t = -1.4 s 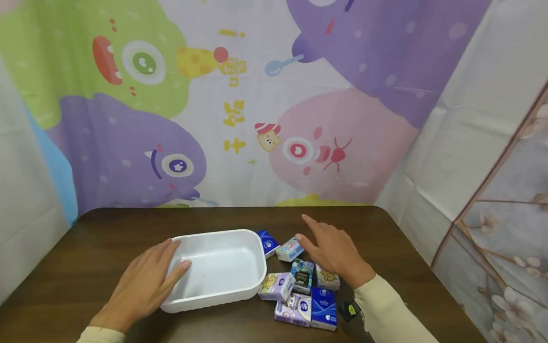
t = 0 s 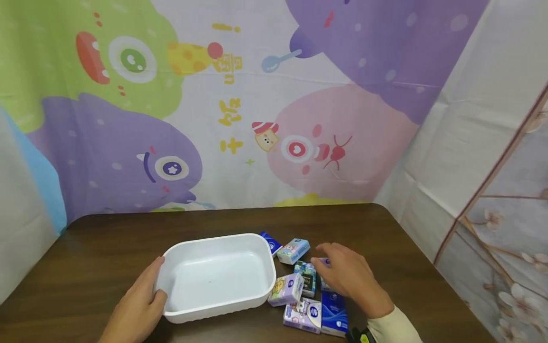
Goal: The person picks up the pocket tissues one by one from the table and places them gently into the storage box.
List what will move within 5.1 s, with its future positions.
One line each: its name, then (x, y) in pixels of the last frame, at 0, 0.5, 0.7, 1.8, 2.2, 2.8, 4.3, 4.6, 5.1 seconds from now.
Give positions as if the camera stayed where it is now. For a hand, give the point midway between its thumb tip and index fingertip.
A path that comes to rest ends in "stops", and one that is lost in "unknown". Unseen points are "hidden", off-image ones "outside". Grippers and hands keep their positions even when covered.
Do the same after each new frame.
lilac tissue pack with yellow cartoon: (327, 277) (327, 277) (327, 277) (327, 277) (327, 277) (329, 275) (327, 265) (326, 262) (326, 260)
right hand: (310, 251) (315, 253) (317, 254) (315, 257) (313, 257) (319, 263) (318, 251) (318, 248) (316, 247)

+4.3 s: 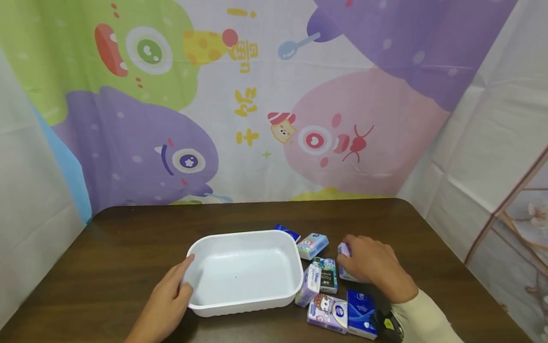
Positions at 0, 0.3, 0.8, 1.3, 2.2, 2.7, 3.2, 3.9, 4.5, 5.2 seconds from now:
lilac tissue pack with yellow cartoon: (347, 262) (346, 258) (345, 256) (344, 259) (337, 255) (326, 249) (319, 245) (306, 243) (293, 248) (274, 262)
right hand: (337, 247) (337, 244) (335, 242) (334, 243) (328, 241) (318, 235) (313, 231) (301, 229) (289, 233) (271, 246)

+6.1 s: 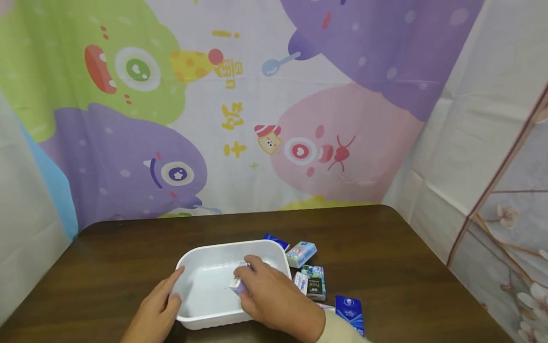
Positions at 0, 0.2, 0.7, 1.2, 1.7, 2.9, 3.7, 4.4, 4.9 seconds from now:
lilac tissue pack with yellow cartoon: (241, 280) (237, 283) (229, 289) (229, 292) (225, 296) (219, 302) stops
right hand: (237, 277) (234, 279) (227, 285) (224, 288) (222, 290) (225, 297) (232, 296) (239, 286) (246, 278)

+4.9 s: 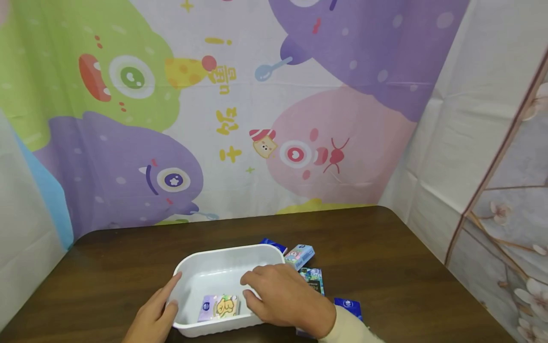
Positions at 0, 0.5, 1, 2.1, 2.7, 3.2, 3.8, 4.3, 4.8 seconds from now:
right hand: (244, 283) (247, 280) (248, 279) (249, 280) (266, 273) (274, 267) (282, 263) (287, 276) (291, 277)

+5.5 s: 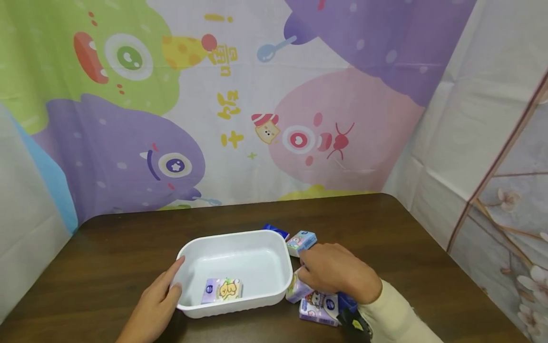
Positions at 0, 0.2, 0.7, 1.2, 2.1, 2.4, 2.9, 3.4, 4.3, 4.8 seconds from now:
lilac tissue pack with yellow cartoon: (300, 285) (300, 286) (299, 285) (301, 284) (303, 280) (303, 279) (304, 270) (303, 263) (305, 257) (309, 254)
right hand: (303, 267) (302, 267) (301, 267) (303, 264) (301, 259) (303, 259) (302, 255) (300, 250) (304, 241) (306, 238)

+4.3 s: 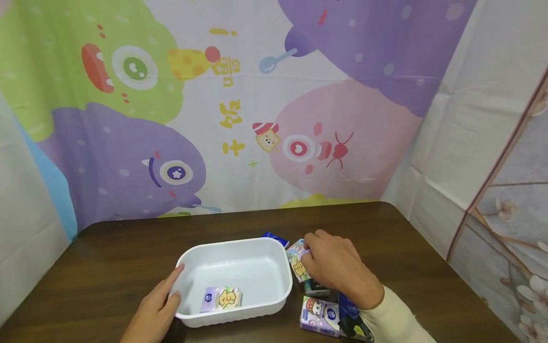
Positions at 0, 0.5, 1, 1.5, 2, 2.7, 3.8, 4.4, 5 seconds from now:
lilac tissue pack with yellow cartoon: (305, 264) (309, 260) (310, 256) (309, 256) (307, 256) (300, 256) (291, 260) (282, 267) (277, 268)
right hand: (304, 248) (306, 245) (307, 242) (306, 241) (304, 240) (300, 241) (291, 243) (284, 251) (278, 253)

